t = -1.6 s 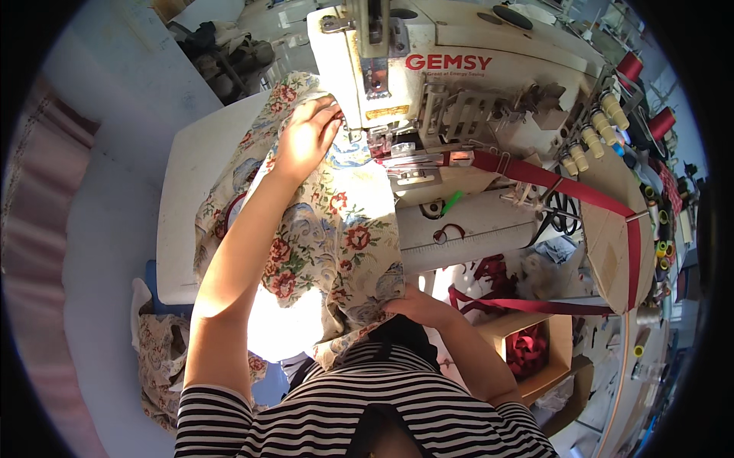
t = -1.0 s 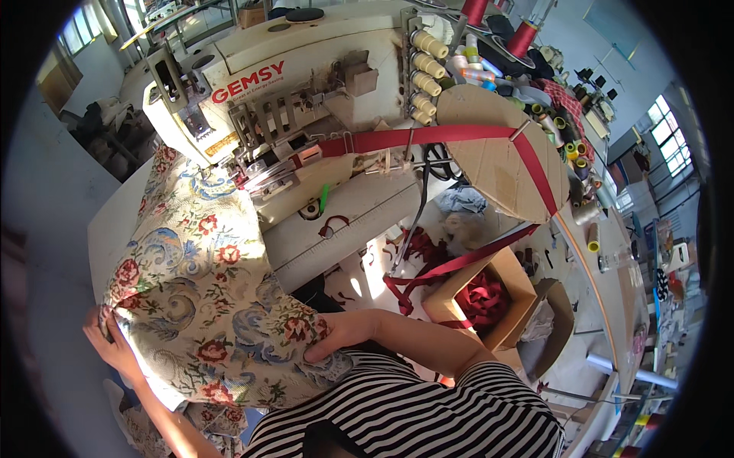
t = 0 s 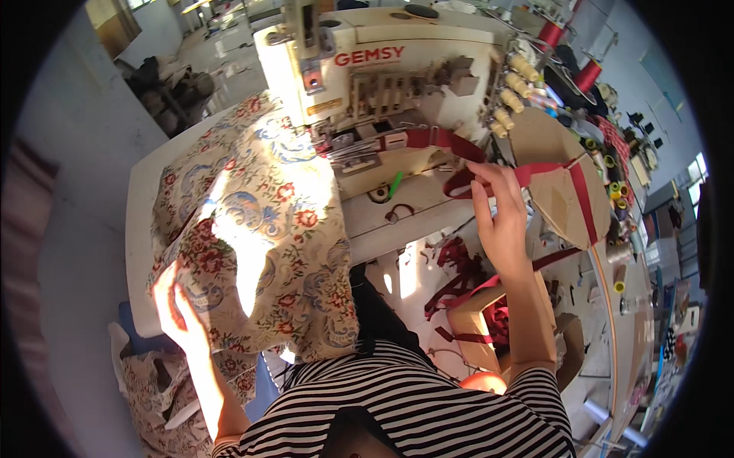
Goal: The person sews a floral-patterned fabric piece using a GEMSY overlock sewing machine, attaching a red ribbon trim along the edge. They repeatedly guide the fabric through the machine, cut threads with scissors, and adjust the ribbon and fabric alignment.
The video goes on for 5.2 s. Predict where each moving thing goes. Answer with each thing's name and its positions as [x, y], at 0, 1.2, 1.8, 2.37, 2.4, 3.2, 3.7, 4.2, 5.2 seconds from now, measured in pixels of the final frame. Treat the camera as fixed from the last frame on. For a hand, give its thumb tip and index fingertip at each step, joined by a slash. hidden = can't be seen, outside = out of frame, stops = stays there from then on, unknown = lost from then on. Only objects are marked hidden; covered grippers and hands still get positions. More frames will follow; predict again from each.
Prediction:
floral fabric piece: [255, 235] [257, 221] [259, 214] [259, 221] [259, 221] [268, 221] [264, 226] [263, 223] [262, 208]
red ribbon trim: [505, 180] [505, 148] stops
left hand: [176, 287]/[176, 264] [301, 159]/[295, 149] [283, 142]/[280, 131] [291, 151]/[286, 142] [290, 150]/[285, 141] [274, 114]/[269, 103] [259, 104]/[254, 98] [285, 150]/[287, 135] [274, 114]/[275, 103]
right hand: [477, 184]/[475, 167] [354, 289]/[346, 295] [354, 290]/[350, 300] [360, 311]/[349, 313] [359, 311]/[348, 311] [358, 294]/[345, 299] [356, 289]/[344, 296] [364, 307]/[354, 312] [361, 294]/[347, 294]

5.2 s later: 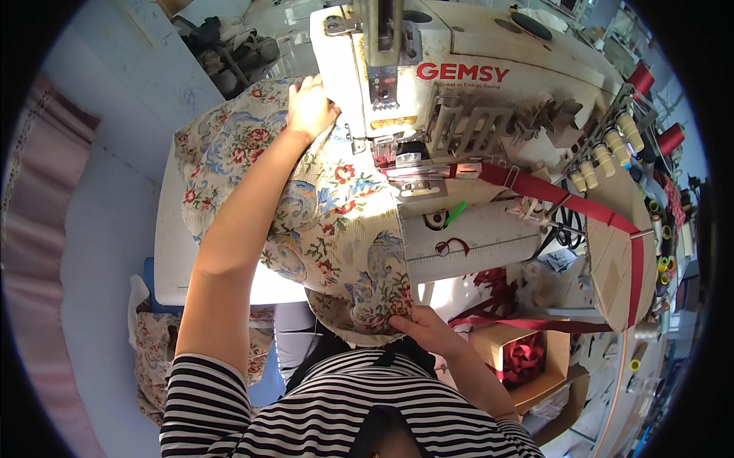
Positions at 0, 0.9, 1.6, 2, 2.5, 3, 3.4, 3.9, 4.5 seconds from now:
floral fabric piece: [307, 206] [299, 186] [293, 181] [279, 201] [298, 223] [283, 232] [274, 225] [273, 231] [278, 229]
red ribbon trim: [579, 204] [579, 204] [579, 204] [579, 204] [578, 198] [582, 251] [566, 260] stops
left hand: [338, 100]/[340, 88] [314, 85]/[304, 68] [226, 219]/[223, 210] [87, 149]/[87, 138] [183, 184]/[189, 165] [250, 244]/[265, 226] [366, 219]/[376, 201] [370, 215]/[380, 201] [364, 210]/[375, 196]
right hand: [391, 319]/[377, 315] [397, 287]/[383, 285] [370, 307]/[367, 307] [404, 297]/[391, 299] [631, 235]/[635, 223] [536, 255]/[534, 229] [386, 297]/[379, 286] [381, 318]/[372, 314] [382, 321]/[371, 309]

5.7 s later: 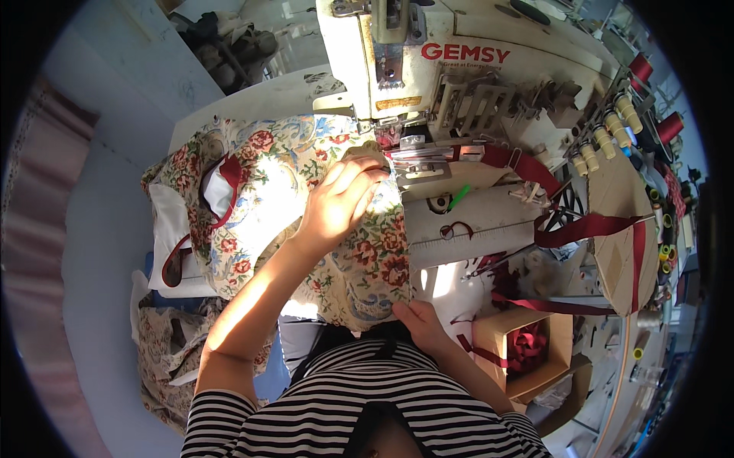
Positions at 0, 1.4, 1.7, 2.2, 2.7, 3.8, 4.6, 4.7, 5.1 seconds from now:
floral fabric piece: [281, 215] [277, 195] [276, 190] [273, 189] [280, 191] [261, 188] [261, 188] [262, 186] [262, 193]
left hand: [373, 187]/[382, 175] [374, 219]/[397, 199] [375, 215]/[398, 196] [375, 213]/[398, 192] [371, 213]/[393, 190] [369, 201]/[388, 178] [358, 188]/[389, 164] stops
right hand: [394, 305]/[381, 308] [387, 246]/[372, 255] [386, 236]/[373, 247] [387, 231]/[375, 243] [380, 209]/[370, 221] [384, 193]/[370, 200] [302, 241]/[328, 261] [304, 231]/[313, 251] [320, 244]/[314, 247]

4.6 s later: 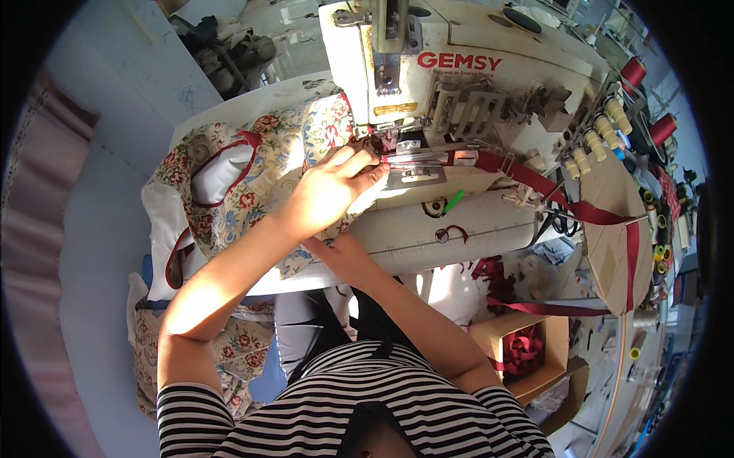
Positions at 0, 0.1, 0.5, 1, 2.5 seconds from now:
floral fabric piece: [262, 189] [263, 188] [263, 194] [262, 199] [277, 212]
right hand: [301, 242]/[325, 263] [303, 233]/[311, 252] [318, 245]/[312, 249] [325, 255]/[319, 260] [381, 263]/[370, 263]

